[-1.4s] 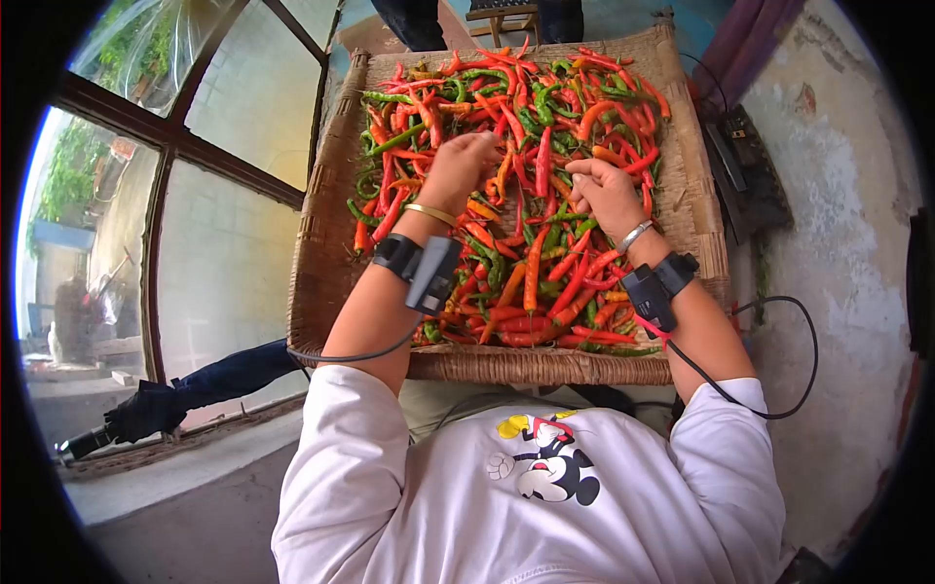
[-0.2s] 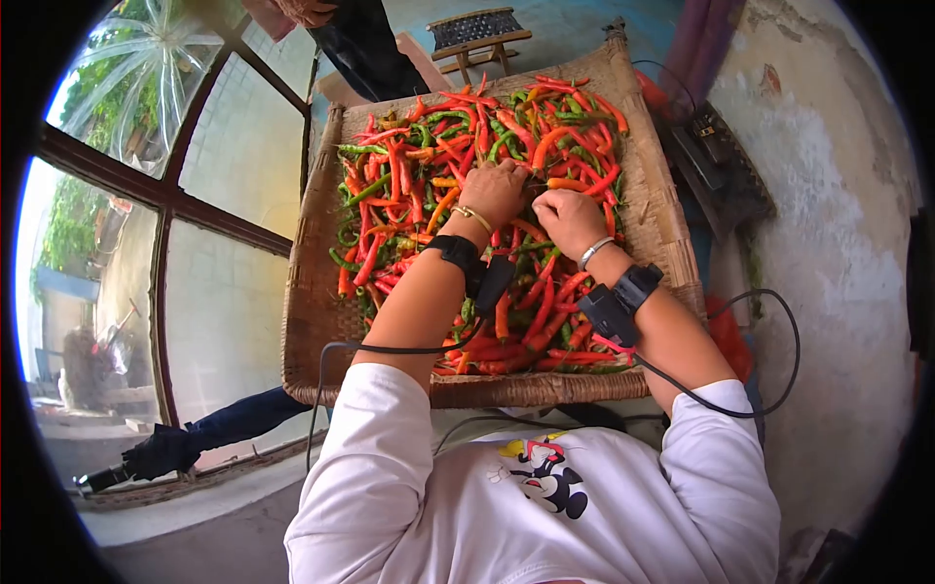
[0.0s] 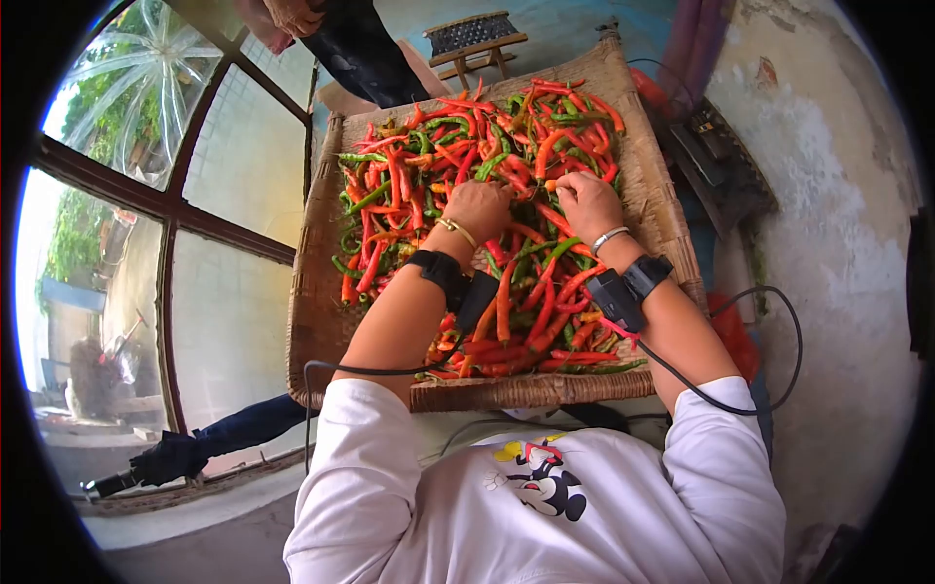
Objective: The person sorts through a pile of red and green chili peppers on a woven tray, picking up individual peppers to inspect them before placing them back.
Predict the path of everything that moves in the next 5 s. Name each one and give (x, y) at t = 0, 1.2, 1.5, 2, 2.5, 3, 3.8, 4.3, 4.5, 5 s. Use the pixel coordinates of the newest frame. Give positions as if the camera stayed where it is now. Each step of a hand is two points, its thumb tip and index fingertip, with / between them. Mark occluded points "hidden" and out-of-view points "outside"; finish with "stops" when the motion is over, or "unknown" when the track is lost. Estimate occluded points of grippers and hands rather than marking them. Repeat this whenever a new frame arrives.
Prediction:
orange chili pepper: hidden hidden hidden hidden hidden hidden (540, 221) (434, 160) stops
left hand: (504, 216)/(501, 199) (496, 196)/(503, 210) (469, 190)/(485, 208) (430, 182)/(444, 177) (507, 215)/(514, 210) unknown
right hand: (561, 186)/(560, 185) (509, 221)/(521, 221) (495, 237)/(507, 241) (487, 272)/(499, 263) (655, 136)/(667, 124) (553, 213)/(550, 206) (544, 177)/(530, 203) (605, 203)/(598, 192) (607, 203)/(600, 194) (547, 178)/(546, 190)

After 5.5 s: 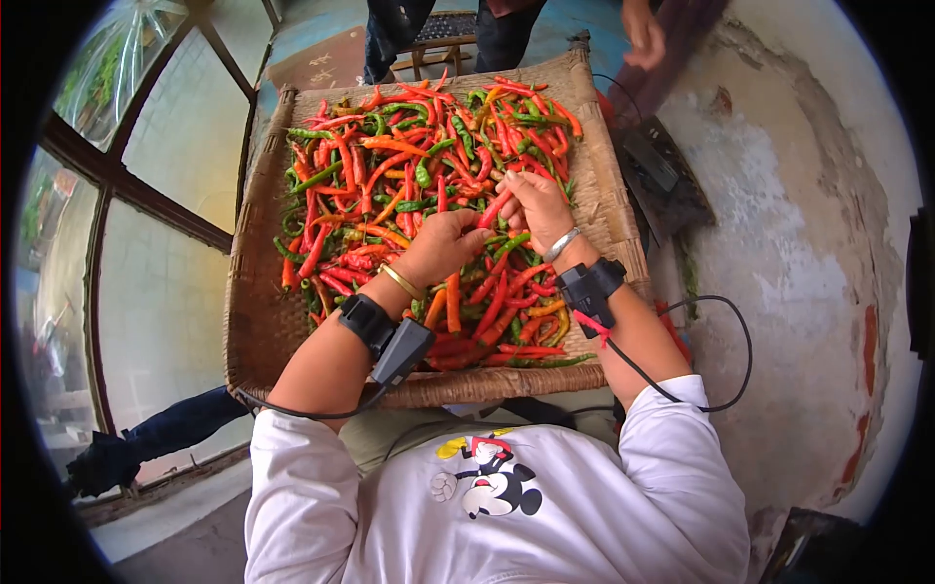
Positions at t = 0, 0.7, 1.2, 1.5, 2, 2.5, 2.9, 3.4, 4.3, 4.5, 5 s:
slender red chili pepper: (494, 209) (446, 214) hidden hidden hidden hidden hidden hidden hidden hidden hidden
long red chili pepper: hidden hidden hidden hidden (482, 188) (456, 208) (438, 182) hidden hidden hidden hidden
green chili pepper: hidden hidden hidden hidden hidden hidden hidden hidden (504, 218) (475, 210) (434, 143)
left hand: (488, 233)/(482, 237) (443, 191)/(452, 199) (385, 157)/(395, 157) (471, 219)/(475, 221) (481, 212)/(484, 216) (437, 184)/(448, 200) (445, 186)/(448, 197) (456, 217)/(456, 225) (485, 218)/(478, 222) (456, 188)/(477, 203) (404, 151)/(419, 147)
right hand: (507, 176)/(500, 194) (458, 226)/(460, 229) (504, 219)/(505, 210) (505, 226)/(518, 217) (499, 201)/(505, 214) (473, 231)/(481, 245) (495, 186)/(496, 210) (513, 228)/(515, 220) (505, 226)/(499, 215) (490, 217)/(487, 212) (510, 208)/(518, 206)

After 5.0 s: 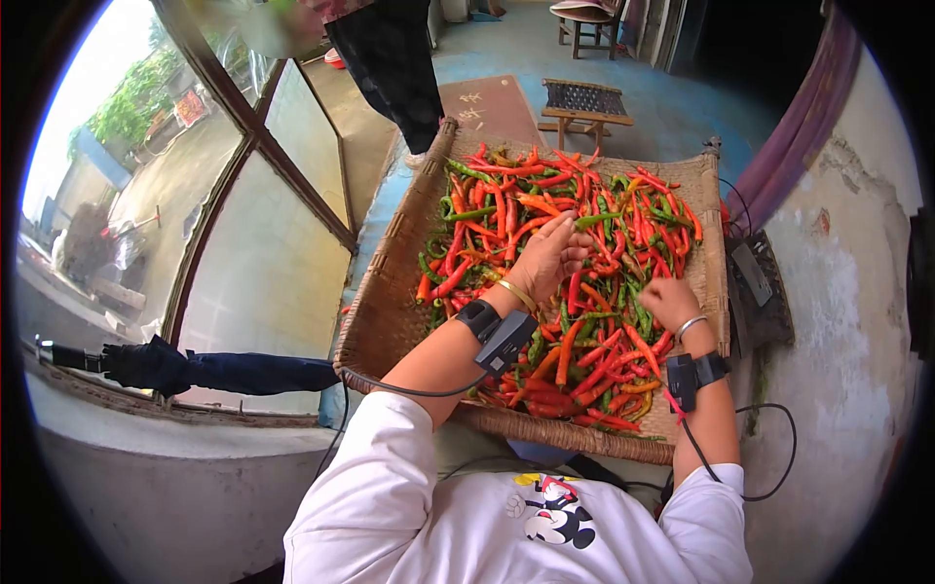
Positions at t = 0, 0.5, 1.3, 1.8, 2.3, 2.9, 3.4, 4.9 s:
orange-red chili pepper: hidden hidden (612, 297) (612, 270) (611, 268) hidden hidden hidden
left hand: (567, 220)/(577, 220) (600, 318)/(598, 303) (604, 264)/(610, 284) (585, 244)/(591, 262) (587, 274)/(580, 286) (583, 315)/(572, 316) (582, 338)/(574, 330) (577, 306)/(568, 306)
right hand: (634, 292)/(639, 292) (650, 328)/(657, 324) (615, 304)/(613, 302) (635, 273)/(624, 275) (678, 257)/(670, 263) (596, 338)/(592, 319) (596, 345)/(596, 319) (605, 327)/(607, 313)

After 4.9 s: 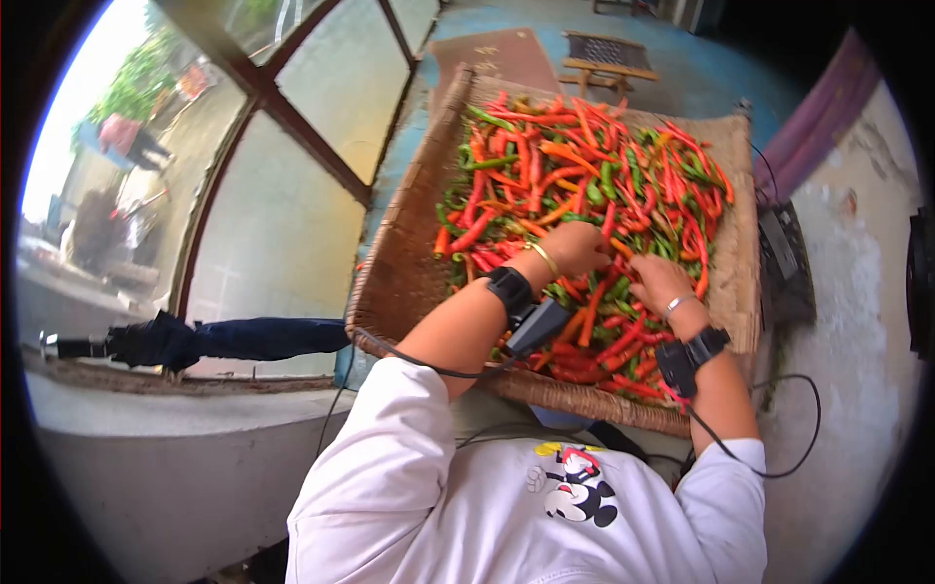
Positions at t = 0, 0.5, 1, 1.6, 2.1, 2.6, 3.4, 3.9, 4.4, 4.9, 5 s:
plump red chili pepper: hidden (617, 235) (620, 197) (661, 189) hidden hidden hidden hidden hidden hidden hidden
yellow-orange chili pepper: hidden hidden hidden hidden hidden hidden (612, 197) (628, 225) hidden hidden hidden
left hand: (606, 263)/(597, 263) (613, 261)/(599, 260) (621, 220)/(621, 229) (636, 261)/(631, 258) (629, 231)/(622, 248) (637, 235)/(635, 251) (612, 211)/(622, 227) (609, 218)/(617, 240) (613, 301)/(588, 294) (601, 201)/(597, 220) (601, 199)/(599, 216)
right hand: (635, 287)/(637, 273) (635, 272)/(642, 261) (635, 264)/(642, 268) (668, 220)/(659, 232) (663, 232)/(655, 228) (651, 232)/(644, 234) (660, 232)/(653, 233) (639, 248)/(634, 260) (671, 221)/(673, 214) (621, 262)/(619, 278) (624, 260)/(622, 276)

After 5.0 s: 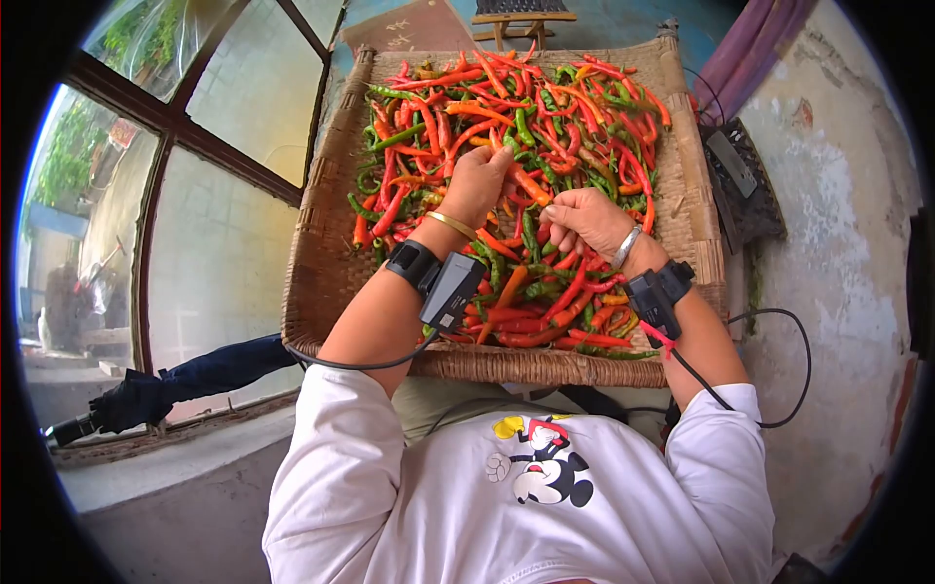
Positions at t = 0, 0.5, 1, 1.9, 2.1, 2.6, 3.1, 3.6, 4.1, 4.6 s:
thick orange chili pepper: (527, 182) (512, 141) (511, 116) (511, 116) (511, 116) (511, 116) (511, 116) (511, 116) (511, 116) hidden
dark green chili pepper: hidden hidden hidden hidden hidden (560, 209) (509, 123) hidden hidden hidden
large red chili pepper: hidden hidden hidden hidden hidden hidden hidden hidden (561, 202) (531, 151)
left hand: (510, 148)/(513, 167) (518, 157)/(519, 173) (545, 233)/(542, 224) (543, 224)/(515, 232) (549, 229)/(528, 236) (559, 231)/(541, 241) (491, 114)/(505, 128) (553, 242)/(552, 238) (564, 224)/(558, 228) (540, 150)/(542, 158)
right hand: (548, 208)/(549, 226) (555, 187)/(558, 197) (562, 210)/(572, 210) (566, 214)/(576, 217) (560, 204)/(571, 219) (560, 194)/(563, 207) (582, 169)/(571, 192) (562, 228)/(566, 235) (585, 174)/(574, 187) (548, 204)/(547, 213)

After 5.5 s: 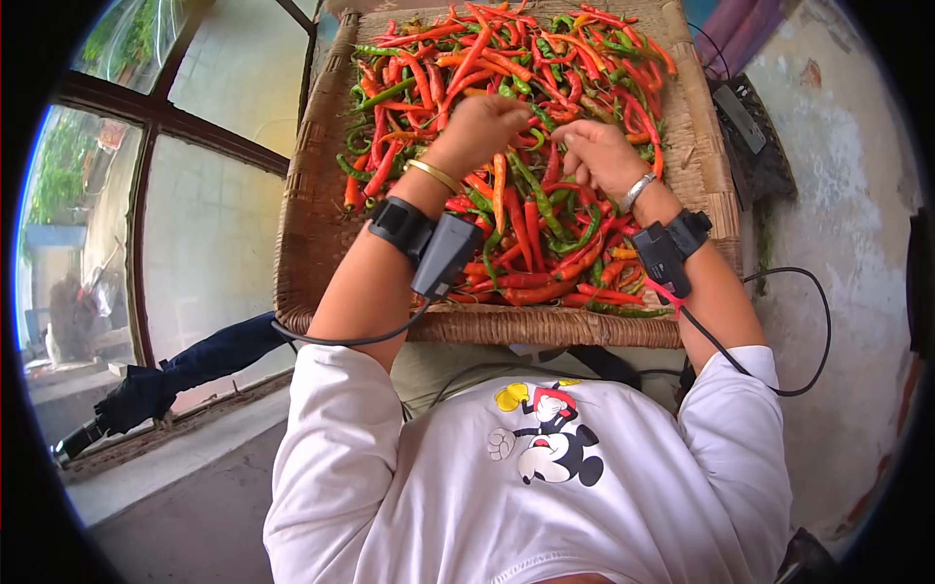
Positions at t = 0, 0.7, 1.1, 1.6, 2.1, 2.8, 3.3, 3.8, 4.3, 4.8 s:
light green chili pepper: hidden (570, 140) (496, 66) hidden hidden hidden hidden hidden hidden hidden
red chili pepper: hidden hidden hidden hidden (567, 147) (475, 55) stops
long green chili pepper: hidden hidden hidden hidden hidden hidden hidden (550, 124) (518, 82) (444, 24)
left hand: (526, 118)/(525, 110) (563, 152)/(555, 168) (499, 65)/(506, 74) (531, 146)/(524, 156) (565, 180)/(551, 181) (479, 75)/(488, 80) (545, 135)/(536, 154) (560, 121)/(541, 102) (533, 107)/(540, 120) (506, 113)/(498, 124)
right hand: (562, 144)/(553, 154) (586, 118)/(580, 123) (562, 148)/(560, 152) (535, 194)/(550, 189) (584, 115)/(585, 130) (548, 179)/(563, 183) (548, 167)/(560, 178) (569, 124)/(553, 128) (567, 124)/(549, 126) (549, 172)/(551, 171)

